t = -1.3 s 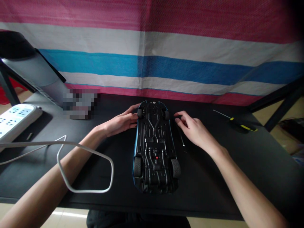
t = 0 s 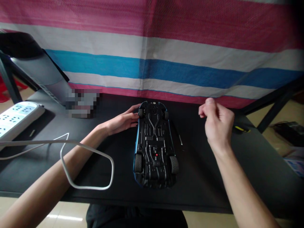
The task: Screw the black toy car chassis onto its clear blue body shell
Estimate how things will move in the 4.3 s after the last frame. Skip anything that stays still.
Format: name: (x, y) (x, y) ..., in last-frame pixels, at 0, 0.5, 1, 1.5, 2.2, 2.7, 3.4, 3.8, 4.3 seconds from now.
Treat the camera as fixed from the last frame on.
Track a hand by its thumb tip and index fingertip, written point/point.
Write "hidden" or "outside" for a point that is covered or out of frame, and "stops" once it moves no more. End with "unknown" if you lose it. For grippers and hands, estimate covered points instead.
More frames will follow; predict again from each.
black toy car chassis: (154, 143) (154, 143) (155, 142) (157, 143) (155, 145) (181, 144) (193, 145) (191, 139) (192, 142)
right hand: (209, 100)/(203, 114) (155, 110)/(161, 107) (137, 110)/(151, 98) (141, 104)/(151, 93) (142, 134)/(139, 110) (179, 126)/(175, 107) (207, 131)/(196, 124) (203, 124)/(190, 116) (198, 125)/(186, 120)

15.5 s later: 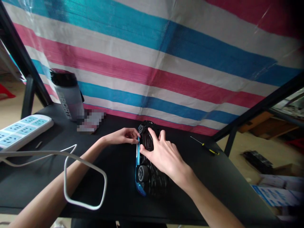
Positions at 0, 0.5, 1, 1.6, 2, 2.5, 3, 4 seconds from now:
left hand: (139, 143)/(140, 139) (139, 137)/(139, 126) (141, 138)/(141, 125) (141, 137)/(142, 124) stops
right hand: (142, 145)/(150, 129) (146, 144)/(149, 132) (160, 140)/(158, 132) (177, 162)/(177, 164) (179, 167)/(178, 168) (171, 150)/(171, 152) (165, 148)/(165, 151) (163, 147)/(164, 149)

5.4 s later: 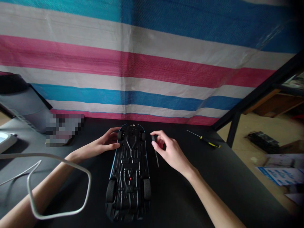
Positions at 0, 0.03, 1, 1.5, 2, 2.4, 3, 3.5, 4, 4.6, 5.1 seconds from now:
small black-handled screwdriver: (155, 148) (155, 145) (147, 143) (147, 146) (154, 147) (153, 147) (152, 148) (150, 148) (149, 147) (153, 147) (153, 147)
right hand: (153, 144)/(151, 138) (155, 143)/(153, 136) (144, 143)/(144, 142) (145, 145)/(142, 143) (151, 147)/(149, 145) (149, 150)/(142, 146) (151, 149)/(147, 146) (148, 146)/(144, 143) (147, 142)/(145, 140) (152, 149)/(144, 143) (151, 144)/(145, 139)

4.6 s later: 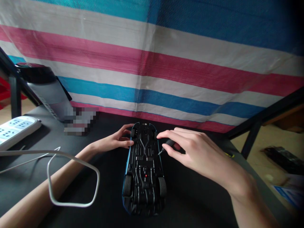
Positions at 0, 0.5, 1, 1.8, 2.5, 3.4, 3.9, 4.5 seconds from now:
small black-handled screwdriver: (167, 145) (167, 145) (167, 147) (160, 140) (195, 165) (145, 151) (132, 151) (132, 149)
right hand: (165, 146)/(157, 140) (164, 142)/(158, 136) (163, 148)/(156, 142) (154, 142)/(155, 144) (190, 165)/(189, 166) (144, 156)/(143, 156) (134, 154)/(129, 153) (131, 154)/(130, 153)

